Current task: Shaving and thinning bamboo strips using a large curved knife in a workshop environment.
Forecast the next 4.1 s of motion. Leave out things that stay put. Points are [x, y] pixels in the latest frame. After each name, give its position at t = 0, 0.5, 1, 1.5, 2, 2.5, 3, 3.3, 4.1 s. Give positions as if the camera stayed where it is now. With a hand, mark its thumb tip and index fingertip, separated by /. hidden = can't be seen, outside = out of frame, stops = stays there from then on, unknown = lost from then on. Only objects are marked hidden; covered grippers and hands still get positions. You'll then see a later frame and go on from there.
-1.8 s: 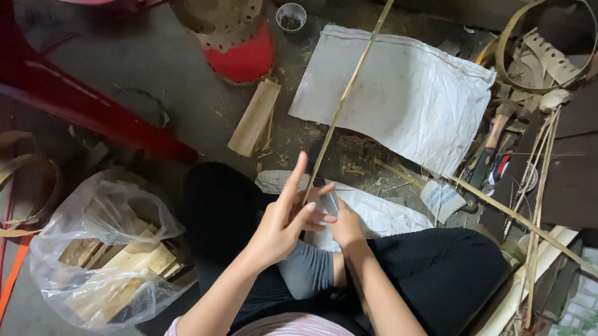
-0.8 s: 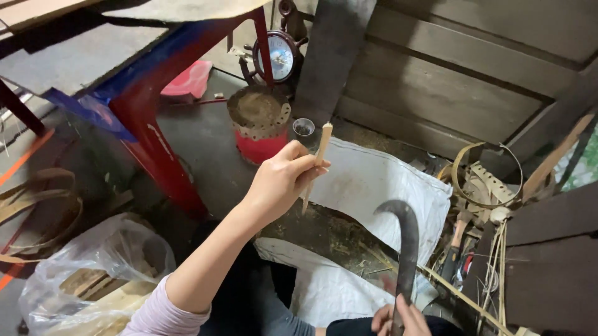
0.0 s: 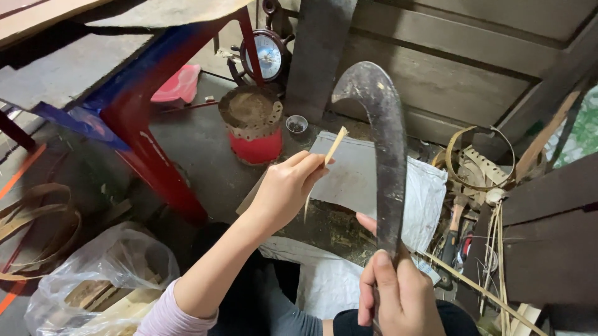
large curved knife: [391, 182] [380, 181] [380, 182] [382, 187] [389, 185] [398, 184] [395, 188] [413, 191] [428, 191]
long bamboo strip: [324, 163] [333, 167] [335, 169] [328, 180] [330, 180] [332, 182] stops
left hand: [324, 169]/[325, 165] [333, 174]/[329, 173] [333, 174]/[330, 174] [324, 193]/[316, 194] [323, 190]/[313, 197] [323, 191]/[316, 198] [318, 196]/[313, 201] [315, 197]/[320, 199] [316, 193]/[318, 197]
right hand: [382, 251]/[361, 215] [372, 251]/[351, 221] [372, 254]/[349, 223] [372, 260]/[349, 230] [376, 263]/[351, 232] [384, 277]/[356, 251] [382, 260]/[355, 238] [396, 270]/[355, 262] [404, 265]/[368, 248]

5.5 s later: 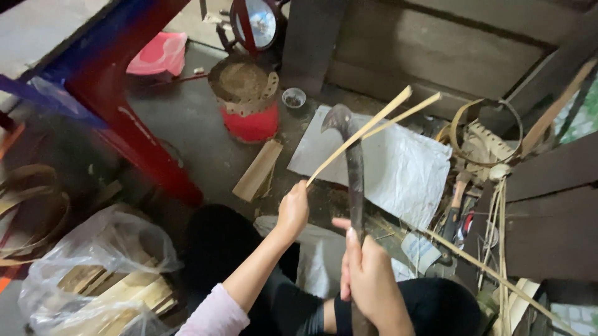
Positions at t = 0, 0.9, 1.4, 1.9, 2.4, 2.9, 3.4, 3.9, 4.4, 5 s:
large curved knife: [356, 191] [307, 205] [314, 241] [333, 253] [314, 260] [324, 257] [316, 263] [319, 249] stops
long bamboo strip: [332, 157] [344, 296] [333, 282] [208, 199] [303, 202] [342, 214] [360, 214] [384, 263] [380, 261] [396, 259]
thin bamboo sliver: [400, 117] hidden hidden [323, 205] [368, 232] [386, 241] [412, 246] [451, 285] [443, 276] [403, 296]
left hand: [306, 192]/[308, 190] [361, 233]/[357, 219] outside/[358, 320] [243, 182]/[257, 173] [240, 205]/[243, 201] [267, 225]/[270, 223] [276, 231]/[281, 230] [313, 258]/[322, 264] [321, 276]/[317, 274] [340, 282]/[333, 288]
right hand: [350, 230]/[330, 224] [312, 246]/[313, 264] [312, 248]/[317, 259] [328, 276]/[334, 277] [314, 283]/[325, 273] [324, 282]/[334, 266] [326, 270]/[333, 274] [375, 261]/[361, 265] [366, 262]/[355, 269] [379, 267]/[368, 276]

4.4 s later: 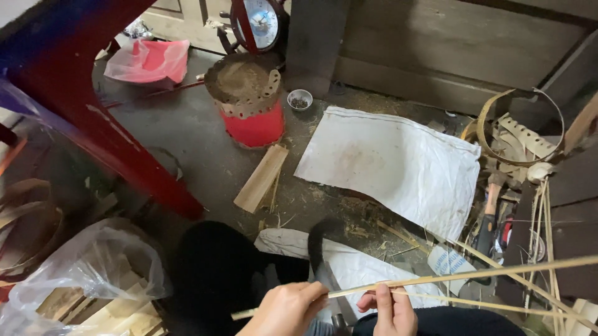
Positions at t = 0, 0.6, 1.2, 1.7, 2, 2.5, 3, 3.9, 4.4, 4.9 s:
long bamboo strip: [402, 283] [422, 282] [366, 190] [440, 274] [443, 291] [447, 303] [428, 241] [431, 229] [428, 228] [293, 201]
thin bamboo sliver: [486, 305] [433, 330] hidden hidden hidden hidden hidden hidden hidden hidden
left hand: [328, 302]/[324, 299] [352, 309]/[344, 317] [297, 267]/[302, 269] [344, 314]/[335, 327] [346, 324]/[341, 327] [361, 330]/[354, 325] [334, 300]/[332, 306] [335, 301]/[337, 306] [334, 300]/[336, 308] [285, 261]/[297, 266]
right hand: [384, 284]/[371, 291] [400, 292]/[386, 303] [464, 303]/[461, 306] [480, 296]/[481, 273] [469, 290]/[464, 281] [469, 291]/[463, 296] [417, 289]/[400, 279] [337, 312]/[341, 298] [331, 314]/[338, 311] [327, 325]/[339, 295]

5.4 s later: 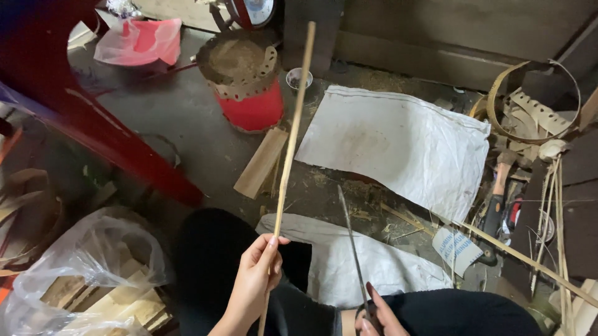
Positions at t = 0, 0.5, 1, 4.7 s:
large curved knife: [356, 259] [379, 261] [376, 258] hidden
long bamboo strip: [285, 177] [337, 175] [324, 176] [364, 121]
left hand: [276, 238]/[290, 245] [299, 252]/[311, 250] [289, 250]/[301, 245] [369, 143]/[348, 147]
right hand: [364, 316]/[369, 286] [389, 328]/[373, 306] [392, 328]/[365, 320] unknown

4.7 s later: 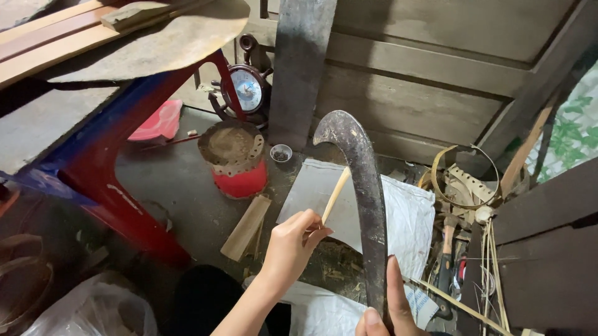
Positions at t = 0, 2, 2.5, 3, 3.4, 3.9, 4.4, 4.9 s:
large curved knife: hidden hidden hidden [378, 230] [385, 230] [385, 237] [384, 239] [393, 242]
long bamboo strip: [325, 215] [324, 216] [325, 217] [325, 219] [320, 227] stops
left hand: [329, 230]/[315, 233] [326, 232]/[314, 235] [327, 232]/[314, 235] [327, 233]/[313, 235] [317, 247]/[321, 226] [321, 244]/[312, 249] [317, 242]/[309, 248] [319, 241]/[310, 244]

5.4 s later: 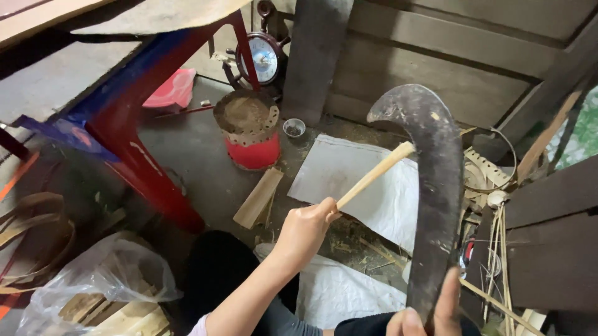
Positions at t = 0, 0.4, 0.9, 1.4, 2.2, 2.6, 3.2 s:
large curved knife: [439, 210] [463, 205] [330, 283] [328, 278] [315, 278] [376, 222] [338, 235]
long bamboo strip: [341, 203] [333, 203] [318, 195] [314, 190] [317, 200] [290, 188] [287, 188]
left hand: [332, 213]/[327, 219] [330, 217]/[320, 222] [315, 208]/[308, 211] [316, 206]/[307, 214] [316, 212]/[307, 217] [297, 205]/[291, 209] [295, 208]/[290, 212]
right hand: [412, 308]/[459, 272] [432, 293]/[479, 250] [336, 310]/[344, 281] [328, 300]/[334, 275] [319, 309]/[325, 289] [370, 280]/[367, 268] [342, 287]/[337, 263]

